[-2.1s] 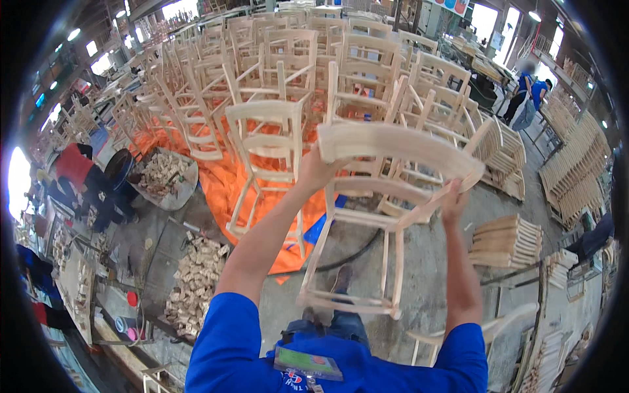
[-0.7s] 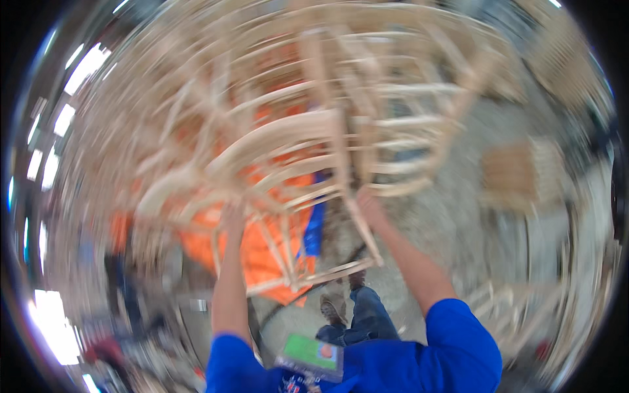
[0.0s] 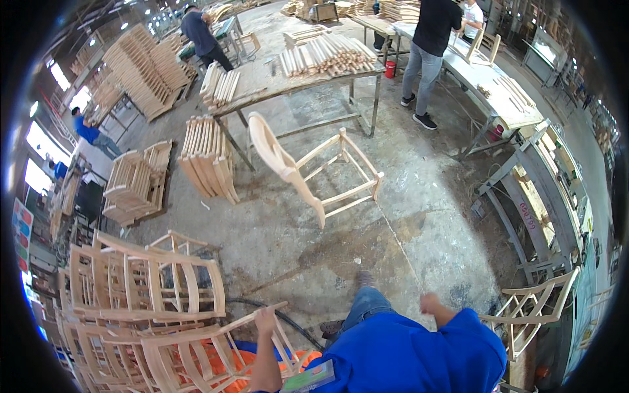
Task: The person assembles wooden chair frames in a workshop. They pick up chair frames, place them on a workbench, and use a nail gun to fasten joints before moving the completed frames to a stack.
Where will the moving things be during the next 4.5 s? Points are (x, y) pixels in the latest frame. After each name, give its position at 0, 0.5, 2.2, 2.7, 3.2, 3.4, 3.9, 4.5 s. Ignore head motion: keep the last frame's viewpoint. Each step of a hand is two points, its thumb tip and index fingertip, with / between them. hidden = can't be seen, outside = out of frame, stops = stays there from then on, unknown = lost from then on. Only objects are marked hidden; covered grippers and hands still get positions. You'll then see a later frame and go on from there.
wooden chair frame: (319, 177) (324, 168) (523, 190) (579, 192) (592, 160) (594, 165) (591, 153) (578, 168)
left hand: (277, 302)/(271, 304) (318, 153)/(305, 159) unknown
right hand: (416, 299)/(419, 307) (474, 281)/(470, 283) (529, 276)/(521, 278) (590, 241)/(590, 246) unknown

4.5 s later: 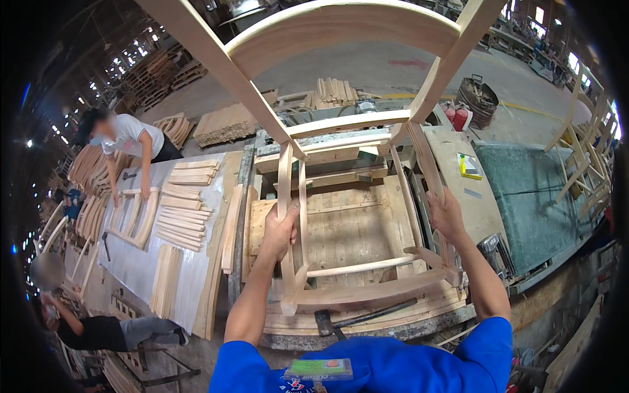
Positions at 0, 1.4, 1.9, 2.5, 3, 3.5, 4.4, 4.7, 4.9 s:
wooden chair frame: (354, 162) (333, 216) (334, 215) (331, 216) (341, 214) stops
small metal valve lever: hidden (437, 234) (437, 234) (437, 234) (437, 234) (457, 272) (463, 278) stops
left hand: (291, 205)/(289, 212) (284, 233)/(274, 212) (286, 244)/(274, 222) (285, 241)/(272, 220) (287, 232)/(270, 214) stops
right hand: (424, 193)/(425, 191) (381, 223)/(386, 217) (384, 227)/(387, 222) (402, 215)/(399, 219) (396, 230)/(402, 225) (479, 282)/(482, 281) (474, 275)/(482, 278) (473, 276)/(482, 276) (442, 283)/(445, 276)

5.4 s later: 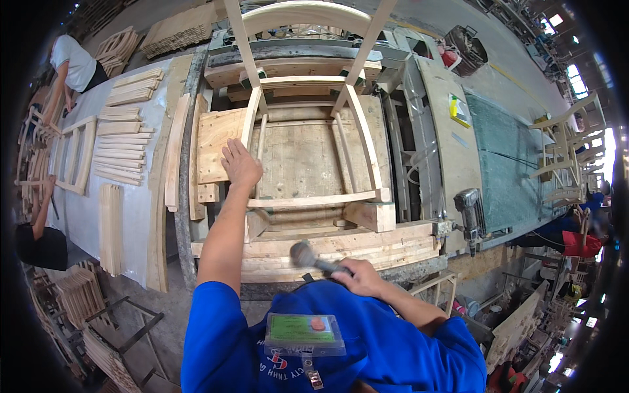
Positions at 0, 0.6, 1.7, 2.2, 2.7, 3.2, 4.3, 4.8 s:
wooden chair frame: (307, 126) (322, 119) (309, 125) (300, 129) (307, 124) stops
black rubber mallet: (322, 263) (405, 265) (326, 256) (316, 258) stops
gray pneumatic nail gun: (470, 211) (470, 211) (470, 211) (469, 210) (481, 196) (375, 162) (371, 167) (345, 110)
left hand: (254, 161)/(233, 138) (252, 166)/(237, 141) (248, 180)/(235, 168) (242, 172)/(228, 165) (284, 170)/(273, 159) (399, 174)/(412, 182) (375, 173)/(397, 176) (312, 115)/(325, 110)
right hand: (340, 270)/(344, 266) (460, 222)/(453, 224) (341, 267)/(348, 259) (469, 219)/(481, 207) (482, 192)/(482, 197) (359, 146)/(368, 159) (355, 166)/(365, 167) (330, 126)/(329, 106)

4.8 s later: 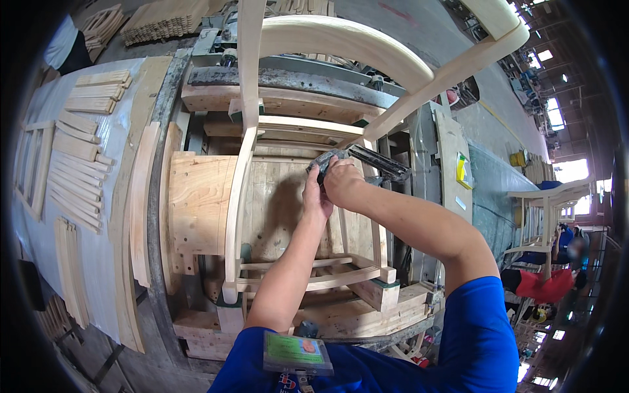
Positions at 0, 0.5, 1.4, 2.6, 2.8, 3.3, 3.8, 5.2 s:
gray pneumatic nail gun: (352, 165) (348, 162) (290, 140) (272, 276) (272, 275) (291, 246) (279, 186) (261, 237)
left hand: (313, 167)/(329, 161) (315, 161)/(325, 160) (257, 159)/(282, 150) (267, 278)/(270, 278) (269, 283)/(274, 283) (296, 252)/(299, 258) (245, 167)/(230, 157) (247, 163)/(233, 159)
right hand: (335, 186)/(335, 159) (337, 186)/(336, 166) (300, 176)/(285, 169) (281, 236)/(269, 247) (282, 236)/(269, 247) (286, 227)/(291, 236) (272, 182)/(270, 195) (258, 244)/(264, 236)

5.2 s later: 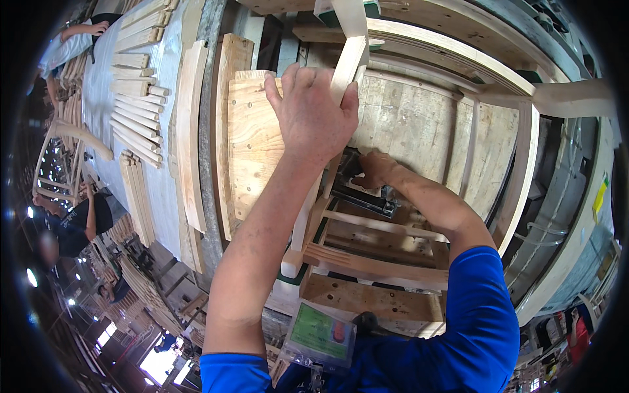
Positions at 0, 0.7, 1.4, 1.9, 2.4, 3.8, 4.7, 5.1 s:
gray pneumatic nail gun: (358, 183) (421, 147) (446, 134) (423, 161) (443, 187) (522, 319) (535, 311) (535, 311)
left hand: (349, 90)/(328, 79) (342, 91)/(324, 81) (346, 90)/(328, 79) (350, 88)/(333, 74) (353, 86)/(334, 72) (333, 97)/(305, 51) (306, 151)/(289, 103) (309, 140)/(283, 100)
right hand: (356, 182)/(366, 171) (424, 126)/(407, 141) (453, 116)/(439, 125) (421, 157)/(421, 149) (429, 192)/(429, 187) (528, 331)/(546, 321) (516, 318)/(520, 313) (514, 280)/(528, 266)

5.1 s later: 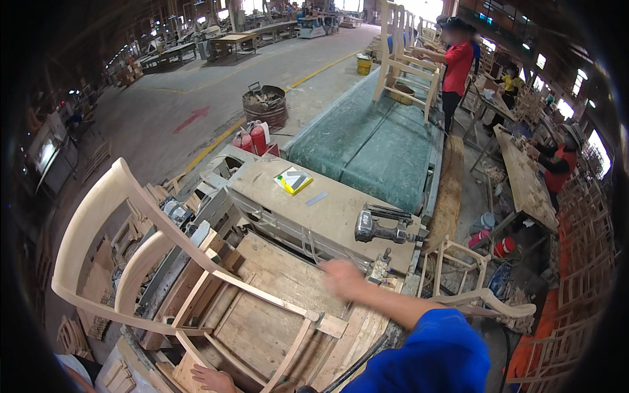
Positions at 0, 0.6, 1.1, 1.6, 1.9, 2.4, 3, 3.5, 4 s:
wooden chair frame: (216, 300) (214, 295) (204, 281) (206, 311) (230, 243) (455, 114) (421, 100) (398, 91) (388, 96)
left hand: (212, 368)/(192, 364) (218, 361)/(203, 357) (192, 360)/(180, 355) outside outside (413, 308)/(423, 256) (411, 128)/(412, 142) (399, 112)/(397, 118) (403, 112)/(402, 119)
right hand: (325, 281)/(322, 266) (276, 290)/(276, 284) (280, 277)/(280, 270) (386, 315)/(375, 298) unknown

